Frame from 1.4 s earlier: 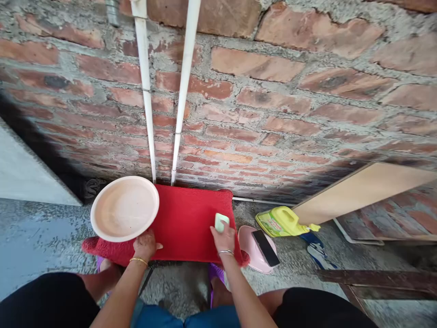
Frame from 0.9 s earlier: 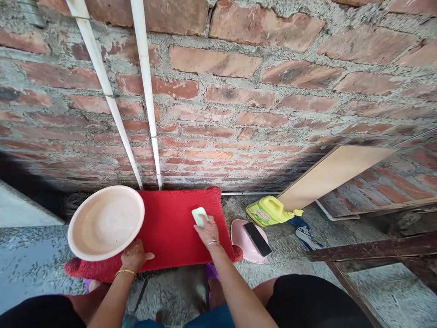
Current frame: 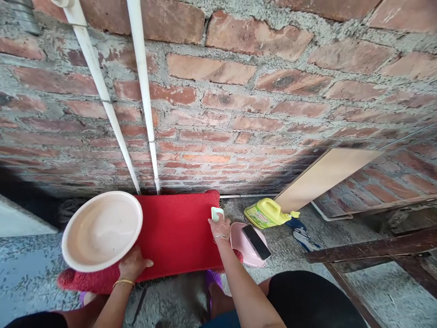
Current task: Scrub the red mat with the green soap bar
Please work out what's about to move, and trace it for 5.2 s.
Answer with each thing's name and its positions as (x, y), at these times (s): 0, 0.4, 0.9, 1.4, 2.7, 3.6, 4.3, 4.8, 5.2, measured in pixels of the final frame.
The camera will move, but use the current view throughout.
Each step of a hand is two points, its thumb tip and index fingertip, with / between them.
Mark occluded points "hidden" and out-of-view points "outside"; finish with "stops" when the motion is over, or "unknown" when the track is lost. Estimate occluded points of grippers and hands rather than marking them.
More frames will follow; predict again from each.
light green soap bar: (218, 216) (155, 218) (209, 214) (161, 207) (214, 202) (210, 207) (156, 206) (223, 206) (164, 218)
right hand: (211, 218)/(216, 213) (151, 228)/(153, 216) (201, 216)/(208, 212) (156, 216)/(158, 206) (206, 204)/(212, 201) (206, 212)/(209, 206) (153, 216)/(154, 206) (215, 208)/(221, 205) (160, 226)/(164, 216)

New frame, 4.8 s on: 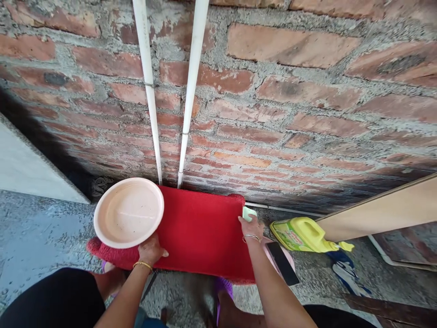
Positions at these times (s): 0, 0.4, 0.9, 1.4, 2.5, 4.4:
light green soap bar: (249, 215) (183, 213) (210, 217) (233, 233) (222, 241) (205, 263)
left hand: (165, 255)/(157, 240) (164, 255)/(157, 239) (164, 255)/(156, 240) (164, 256)/(156, 240) (141, 253)/(138, 243) (145, 244)/(141, 239)
right hand: (240, 215)/(247, 214) (179, 220)/(183, 212) (205, 224)/(209, 216) (215, 236)/(222, 230) (215, 243)/(221, 239) (203, 276)/(206, 266)

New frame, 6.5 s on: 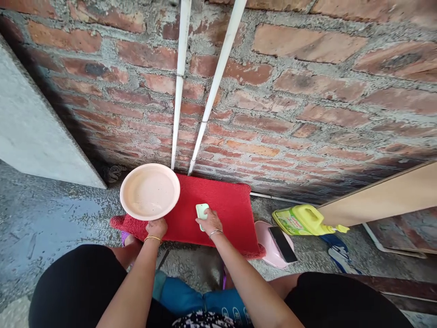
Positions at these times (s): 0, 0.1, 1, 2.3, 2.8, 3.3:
light green soap bar: (203, 216) (217, 217) (237, 232) (216, 221) (214, 219) (206, 216)
right hand: (197, 219)/(203, 214) (211, 220)/(217, 216) (229, 227)/(234, 229) (211, 225)/(214, 219) (212, 228)/(214, 221) (202, 221)/(206, 216)

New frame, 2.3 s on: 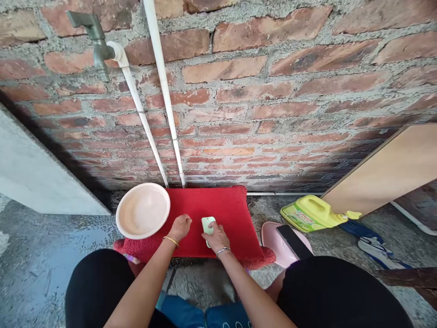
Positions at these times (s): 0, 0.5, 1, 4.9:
light green soap bar: (209, 230) (208, 227) (199, 226) (193, 199)
left hand: (189, 221)/(190, 224) (170, 241)/(164, 238) (167, 253)/(160, 239) (168, 252)/(162, 238)
right hand: (204, 234)/(207, 228) (207, 237)/(208, 230) (195, 232)/(199, 226) (188, 203)/(193, 200)

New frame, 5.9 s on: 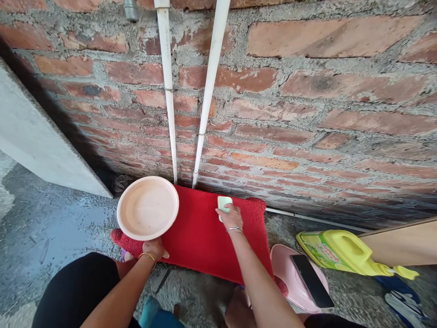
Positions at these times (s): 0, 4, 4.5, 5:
light green soap bar: (225, 207) (183, 236) (243, 253) (254, 267)
right hand: (218, 209)/(223, 208) (180, 245)/(183, 238) (235, 254)/(241, 253) (242, 263)/(250, 263)

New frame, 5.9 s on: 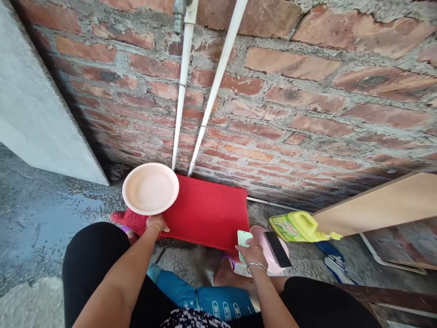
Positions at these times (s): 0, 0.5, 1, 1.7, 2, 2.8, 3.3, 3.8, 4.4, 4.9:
light green soap bar: (245, 244) (183, 208) (174, 206) (199, 211) (201, 210) (190, 192) (185, 183) (224, 191) (204, 180) (224, 192)
left hand: (168, 232)/(162, 219) (167, 231)/(162, 219) (158, 223)/(160, 214) (196, 220)/(186, 205) (204, 222)/(193, 204) (196, 198)/(186, 191) (190, 187)/(180, 181) (229, 199)/(220, 189) (209, 185)/(201, 180) (227, 200)/(219, 191)
right hand: (237, 244)/(243, 242) (178, 209)/(184, 208) (172, 207)/(174, 206) (209, 214)/(208, 211) (224, 216)/(222, 215) stops

